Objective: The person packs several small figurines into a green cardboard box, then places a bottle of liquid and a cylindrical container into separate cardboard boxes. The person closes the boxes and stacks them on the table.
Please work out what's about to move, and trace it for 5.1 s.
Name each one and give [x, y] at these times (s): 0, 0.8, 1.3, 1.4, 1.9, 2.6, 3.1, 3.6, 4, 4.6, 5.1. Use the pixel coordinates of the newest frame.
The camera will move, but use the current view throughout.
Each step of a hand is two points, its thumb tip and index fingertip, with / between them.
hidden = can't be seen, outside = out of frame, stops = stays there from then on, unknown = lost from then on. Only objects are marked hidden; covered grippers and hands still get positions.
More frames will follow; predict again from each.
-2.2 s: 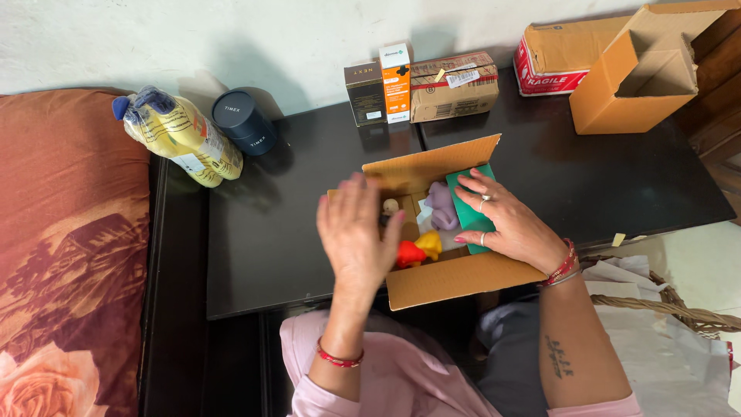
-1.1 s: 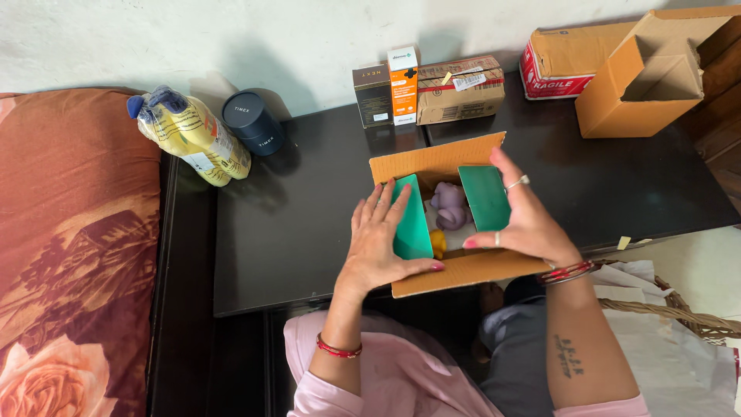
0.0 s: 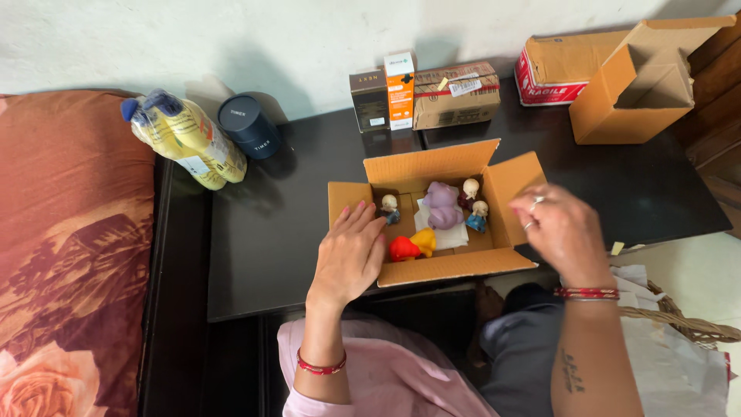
left hand: [382, 238]/[381, 218] [408, 242]/[342, 172] [416, 231]/[395, 204] [414, 226]/[393, 199] [416, 224]/[405, 198] [374, 227]/[371, 221] [407, 275]/[391, 240] [435, 305]/[376, 188] [428, 284]/[384, 185] [421, 242]/[370, 177] [372, 231]/[353, 204]
right hand: [517, 208]/[512, 202] [491, 240]/[509, 180] [490, 242]/[485, 197] [486, 237]/[483, 200] [479, 254]/[491, 187] [530, 199]/[530, 170] [544, 188]/[529, 167] [525, 196]/[518, 169] [489, 226]/[475, 216] [496, 269]/[479, 207] [477, 264]/[486, 174]

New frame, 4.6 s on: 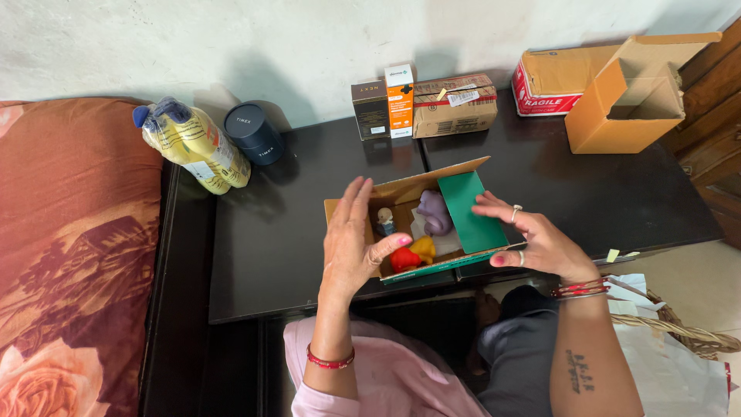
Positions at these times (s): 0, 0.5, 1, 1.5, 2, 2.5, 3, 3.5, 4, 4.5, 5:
green Derma Co cardboard box: [435, 226] [431, 228] [426, 208] [426, 209] [428, 219] [431, 220] [432, 227] [429, 225] [425, 219] [422, 197] [427, 189]
left hand: [414, 241]/[366, 180] [368, 231]/[350, 206] [361, 201]/[356, 169] [386, 223]/[359, 173] [429, 224]/[395, 177] [399, 247]/[400, 206] [412, 238]/[397, 174] [431, 227]/[401, 187] [428, 217]/[396, 181] [418, 188]/[390, 155] [412, 186]/[396, 150]
right hand: [488, 268]/[472, 210] [470, 264]/[478, 177] [452, 245]/[464, 163] [460, 257]/[453, 180] [493, 246]/[470, 163] [482, 231]/[494, 153] [438, 218]/[459, 145] [435, 213]/[447, 186] [430, 203]/[429, 164] [425, 189]/[415, 158] [419, 181]/[431, 147]

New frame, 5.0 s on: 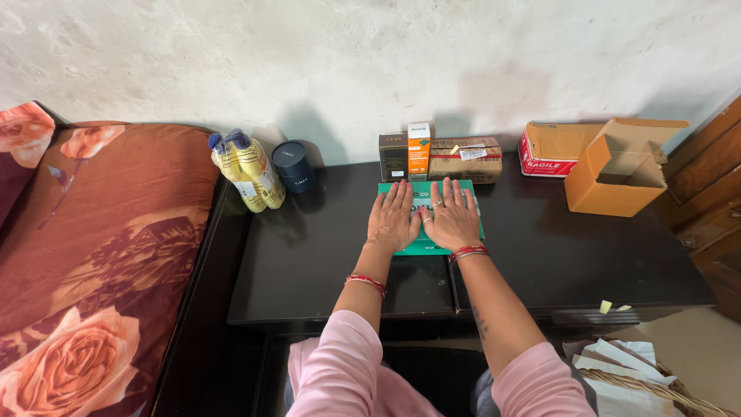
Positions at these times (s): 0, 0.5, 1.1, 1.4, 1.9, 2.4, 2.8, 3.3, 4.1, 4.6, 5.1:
green Derma Co cardboard box: [430, 218] [426, 213] [421, 206] [421, 207] [427, 203] [418, 199] [421, 200] [421, 200] [425, 202] [424, 200] [424, 196]
small piece of yellowish tape: [606, 307] [606, 307] [606, 307] [606, 307] [606, 307] [606, 307] [600, 304] [593, 300] [437, 193] [428, 193] [426, 192]
left hand: [417, 213]/[407, 183] [423, 210]/[403, 178] [435, 242]/[409, 186] [434, 241]/[412, 186] [433, 243]/[410, 181] [432, 239]/[403, 183] [433, 238]/[402, 182] [433, 237]/[402, 182] [436, 236]/[406, 182] [437, 234]/[407, 180] [431, 233]/[406, 180]
right hand: [424, 210]/[437, 184] [431, 207]/[439, 189] [440, 208]/[448, 182] [440, 205]/[449, 180] [481, 202]/[516, 168] [436, 216]/[452, 185] [569, 285]/[577, 266] [586, 309]/[590, 296] [438, 193]/[438, 189] [426, 191]/[425, 189] [428, 205]/[418, 188]

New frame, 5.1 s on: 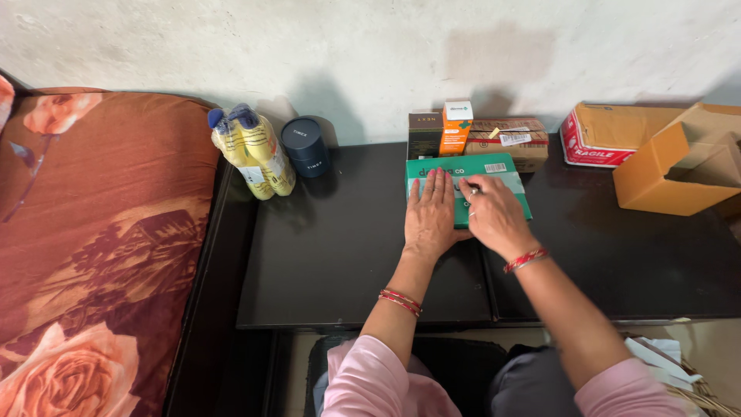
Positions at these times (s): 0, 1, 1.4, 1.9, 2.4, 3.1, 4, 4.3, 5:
small plain brown cardboard box: [680, 168] [680, 168] [678, 166] [652, 221] [528, 238] [352, 131] [365, 166] stops
red and brown FRAGILE box: [611, 134] [611, 134] [611, 134] [611, 134] [611, 134] [611, 134] [650, 144] [664, 205] [475, 285]
left hand: [473, 235]/[446, 172] [474, 239]/[445, 175] [479, 238]/[447, 173] [476, 240]/[447, 167] [488, 272]/[488, 191] [376, 158]/[312, 141] [420, 180]/[355, 160] [467, 214]/[457, 190] [379, 226]/[403, 221]
right hand: [473, 202]/[461, 182] [472, 203]/[476, 184] [638, 206]/[671, 182] [618, 242]/[620, 232] [522, 279]/[518, 263] [572, 170]/[631, 123] [631, 161]/[624, 154] [673, 205]/[658, 194] [577, 162]/[577, 138]

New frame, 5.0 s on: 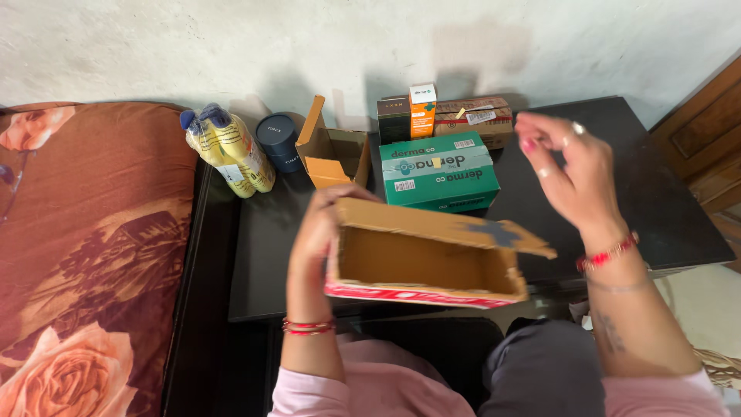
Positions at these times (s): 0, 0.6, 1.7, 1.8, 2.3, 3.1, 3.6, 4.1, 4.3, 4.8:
green Derma Co cardboard box: [439, 174] [445, 176] [585, 126] stops
red and brown FRAGILE box: [428, 257] [344, 242] [474, 182] [476, 179] [452, 184] [458, 203] [463, 183] [446, 182] [442, 182] [450, 186]
left hand: [349, 213]/[373, 206] [269, 205]/[281, 206] [402, 195]/[401, 181] [402, 195]/[401, 180] [389, 181]/[397, 186] [406, 216]/[400, 167] [394, 225]/[387, 177] [389, 210]/[385, 165] [394, 185]/[381, 161] [402, 234]/[390, 173]
right hand: [523, 136]/[523, 114] [403, 200]/[386, 160] [539, 162]/[536, 110] [540, 162]/[538, 109] [487, 207]/[489, 189] [456, 232]/[473, 183] [449, 202]/[462, 167] [441, 228]/[452, 158] [440, 227]/[451, 159] [436, 230]/[446, 161]

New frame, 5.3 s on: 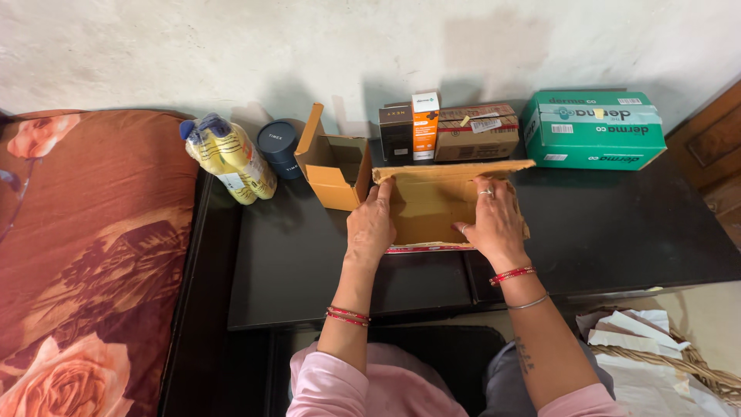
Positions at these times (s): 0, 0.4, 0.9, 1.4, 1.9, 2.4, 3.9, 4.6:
red and brown FRAGILE box: [449, 210] [446, 204] [444, 214] [446, 211] [441, 209] [449, 214] [472, 207] [472, 207]
wrapped pack of yellow bottles: [230, 160] [230, 160] [230, 160] [230, 160] [229, 151] [251, 239] [455, 193] [483, 190]
left hand: [379, 217]/[385, 180] [380, 219]/[377, 162] [397, 211]/[376, 179] [253, 154]/[190, 159] [246, 132]/[188, 135] [267, 213]/[204, 218] [382, 183]/[401, 177] [402, 199]/[408, 185]
right hand: [456, 226]/[477, 181] [458, 219]/[475, 180] [454, 215]/[472, 176] [448, 214]/[472, 192] [453, 205]/[469, 192] [457, 213]/[470, 185] [481, 227]/[497, 167] [513, 222]/[528, 163]

